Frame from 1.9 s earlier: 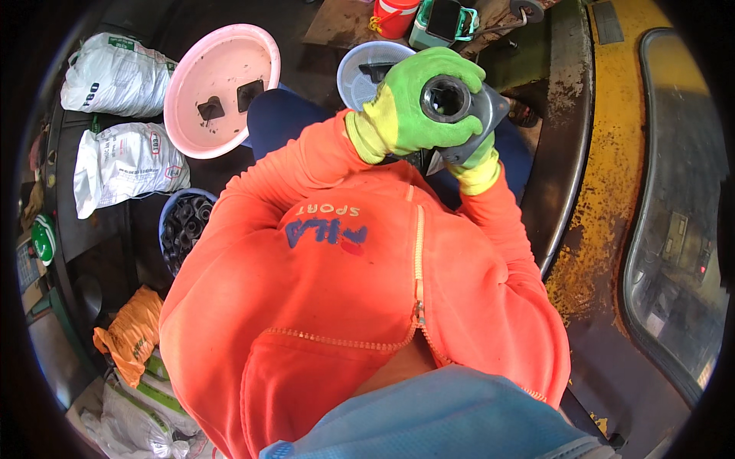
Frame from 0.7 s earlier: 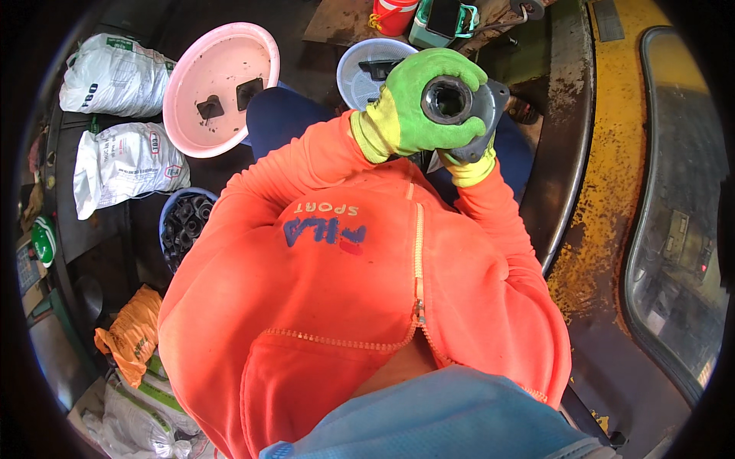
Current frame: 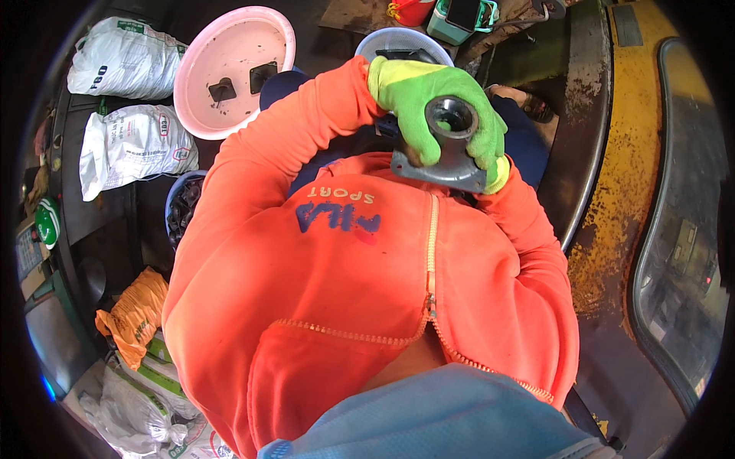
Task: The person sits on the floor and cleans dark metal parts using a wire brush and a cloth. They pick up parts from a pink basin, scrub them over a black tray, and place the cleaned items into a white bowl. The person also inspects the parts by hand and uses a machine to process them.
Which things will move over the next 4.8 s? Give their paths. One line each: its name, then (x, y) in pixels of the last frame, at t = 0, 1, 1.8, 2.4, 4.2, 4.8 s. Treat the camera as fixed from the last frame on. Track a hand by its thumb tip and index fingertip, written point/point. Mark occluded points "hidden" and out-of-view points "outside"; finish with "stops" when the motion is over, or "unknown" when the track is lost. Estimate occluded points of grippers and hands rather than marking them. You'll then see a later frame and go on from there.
black plastic horn with square flange: (446, 140) (468, 113) (483, 102) (445, 147) (417, 42) (471, 75)
left hand: (425, 168)/(473, 153) (476, 138)/(497, 102) (491, 123)/(500, 82) (434, 167)/(496, 152) (449, 79)/(444, 38) (427, 54)/(431, 28)
right hand: (419, 158)/(425, 101) (427, 145)/(430, 92) (452, 96)/(458, 68) (420, 155)/(425, 105) (529, 104)/(499, 95) (494, 89)/(482, 70)

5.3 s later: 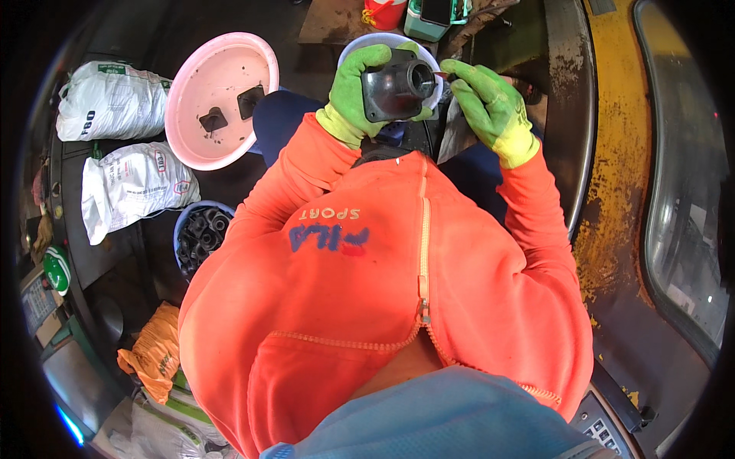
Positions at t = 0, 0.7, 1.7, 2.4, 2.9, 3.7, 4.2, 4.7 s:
black plastic horn with square flange: (396, 87) (393, 75) (397, 75) (388, 71) (382, 61) (389, 62) (279, 73) (216, 258)
small black-handled trimming knife: (455, 80) (441, 86) hidden (440, 73) (437, 77) (448, 130) hidden hidden
left hand: (380, 51)/(415, 52) (380, 62)/(417, 25) (425, 111)/(394, 29) (373, 58)/(413, 32) (372, 70)/(410, 19) (411, 88)/(393, 4) (241, 92)/(236, 74) (281, 226)/(277, 228)
right hand: (461, 85)/(451, 66) (440, 104)/(436, 82) (457, 72)/(422, 73) (445, 80)/(435, 59) (436, 88)/(430, 67) (443, 91)/(416, 104) (417, 58)/(419, 52) (420, 58)/(420, 65)

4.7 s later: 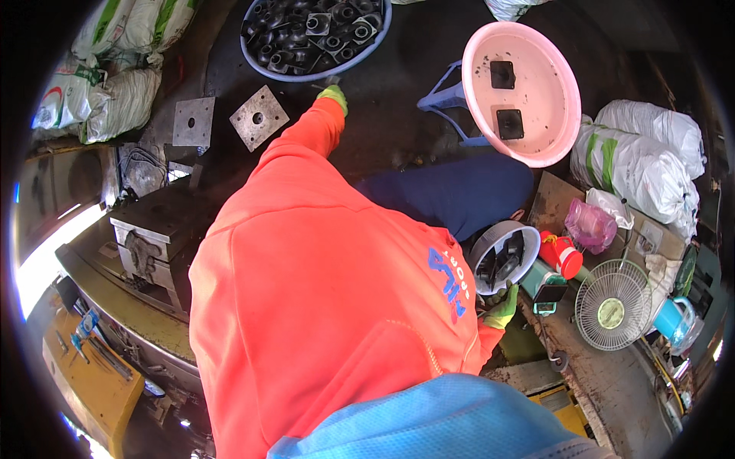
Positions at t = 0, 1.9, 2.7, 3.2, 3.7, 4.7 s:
small black-handled trimming knife: hidden (520, 307) (479, 265) (470, 230) (486, 207) (499, 372)
yellow sliding machine door with window: (563, 413) (563, 413) outside (547, 443) (541, 453) (541, 453)
left hand: (349, 108)/(344, 101) (515, 323)/(522, 334) (471, 274)/(466, 268) (488, 233)/(474, 229) (506, 210)/(492, 214) (491, 385)/(480, 378)
right hand: (517, 286)/(509, 281) outside outside outside outside outside

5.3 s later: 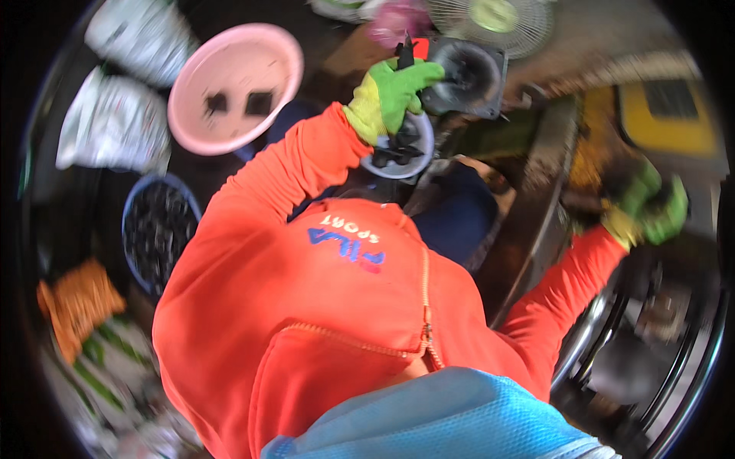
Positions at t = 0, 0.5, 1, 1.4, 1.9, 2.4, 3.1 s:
black plastic horn with square flange: (465, 78) (253, 106) (242, 85) stops
small black-handled trimming knife: (405, 63) (235, 105) (284, 118) (348, 139) (350, 127) (337, 134) (331, 139)
yellow sliding machine door with window: (655, 132) (659, 130) (658, 146) (669, 210) (674, 259) stops
left hand: (424, 90)/(428, 85) (236, 107)/(235, 111) (329, 72)/(345, 74) (365, 115)/(368, 122) (367, 123)/(367, 130) (353, 124)/(354, 132) (349, 121)/(350, 127)
right hand: (644, 169)/(655, 169) (648, 169)/(646, 167) (648, 217)/(646, 213) (642, 248)/(660, 281) (645, 340)/(654, 367) (644, 350)/(653, 376) (639, 344)/(653, 362)

